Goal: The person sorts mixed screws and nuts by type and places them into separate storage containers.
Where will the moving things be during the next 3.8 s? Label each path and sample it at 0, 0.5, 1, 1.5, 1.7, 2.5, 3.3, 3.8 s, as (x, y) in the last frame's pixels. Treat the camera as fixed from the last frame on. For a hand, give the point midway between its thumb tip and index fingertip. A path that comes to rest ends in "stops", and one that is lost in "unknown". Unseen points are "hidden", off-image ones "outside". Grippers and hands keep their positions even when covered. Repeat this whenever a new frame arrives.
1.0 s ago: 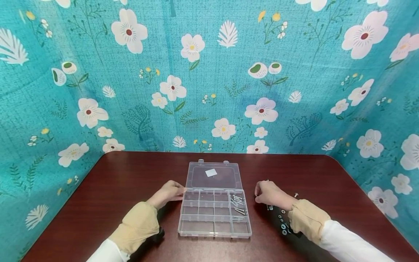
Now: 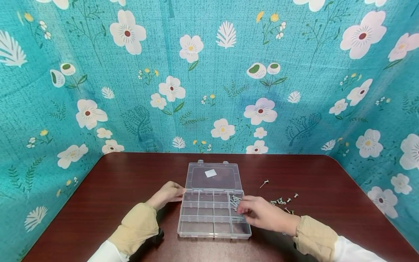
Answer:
thin silver screw: (242, 213) (242, 230) stops
thin silver screw: (263, 186) (263, 186) (263, 186) (263, 186) (263, 186) (262, 187) (262, 188) (255, 198)
right hand: (245, 216) (244, 220) (254, 200) (260, 187) (263, 186) (266, 189) (268, 192) (259, 201)

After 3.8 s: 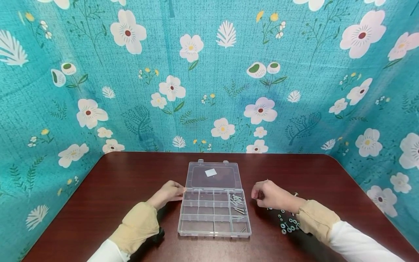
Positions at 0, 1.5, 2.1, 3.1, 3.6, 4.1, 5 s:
thin silver screw: (267, 205) (267, 205) (267, 205) (263, 207) (259, 194) (249, 196) (240, 221)
right hand: (259, 200) (254, 193) (269, 201) (269, 207) (265, 198) (256, 200) (244, 221)

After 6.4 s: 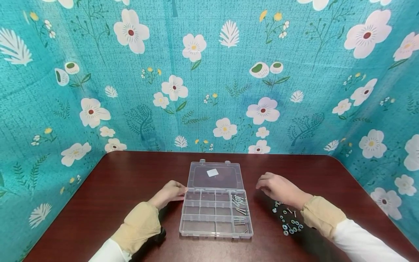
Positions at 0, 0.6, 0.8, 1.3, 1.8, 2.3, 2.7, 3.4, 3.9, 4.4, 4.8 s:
short silver screw: (269, 181) (269, 181) (269, 181) (268, 183) (268, 186) (260, 191) (246, 191) (227, 192) (226, 196) stops
right hand: (264, 189) (270, 181) (271, 182) (272, 185) (272, 187) (265, 192) (249, 193) (230, 193) (242, 190) (269, 192) (275, 202)

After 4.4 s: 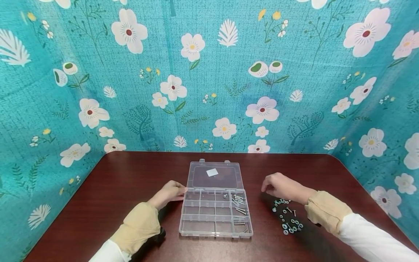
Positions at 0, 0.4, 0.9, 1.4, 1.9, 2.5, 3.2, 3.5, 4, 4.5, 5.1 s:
short silver screw: (276, 202) (276, 202) (274, 202) (260, 196) (234, 195) (223, 198) stops
short silver screw: (282, 200) (282, 200) (282, 200) (282, 200) (282, 200) (282, 200) (282, 200) (282, 200) (280, 200) (270, 195) (235, 191)
right hand: (268, 192) (274, 201) (277, 205) (264, 197) (235, 196) (240, 192) (273, 194) (281, 198) (283, 203) (274, 197) (239, 194)

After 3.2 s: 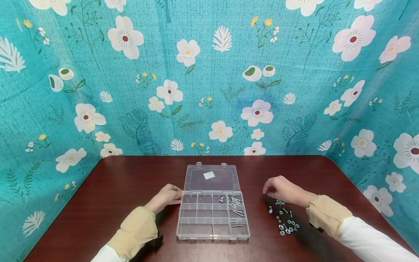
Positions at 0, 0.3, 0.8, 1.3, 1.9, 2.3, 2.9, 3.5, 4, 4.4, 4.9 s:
short silver screw: (278, 202) (278, 202) (276, 200) (266, 196) (232, 192) (223, 196) hidden hidden hidden hidden hidden
short silver screw: (270, 211) (270, 211) (270, 211) (270, 211) (270, 211) (270, 211) (270, 211) (270, 212) (259, 209) (242, 197) (228, 194)
right hand: (269, 194) (277, 198) (279, 203) (270, 198) (235, 195) (229, 195) (259, 202) (272, 214) (263, 210) (245, 200) (232, 194)

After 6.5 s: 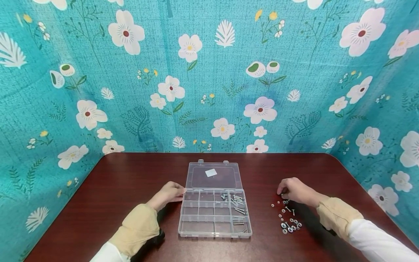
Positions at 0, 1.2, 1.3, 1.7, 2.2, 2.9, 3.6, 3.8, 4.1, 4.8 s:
short silver screw: hidden (288, 198) (288, 199) (289, 200) (264, 193) (226, 191) (217, 196) stops
right hand: (285, 196) (290, 198) (291, 199) (293, 201) (269, 195) (230, 193) (255, 191) (267, 192) (278, 194) (296, 194)

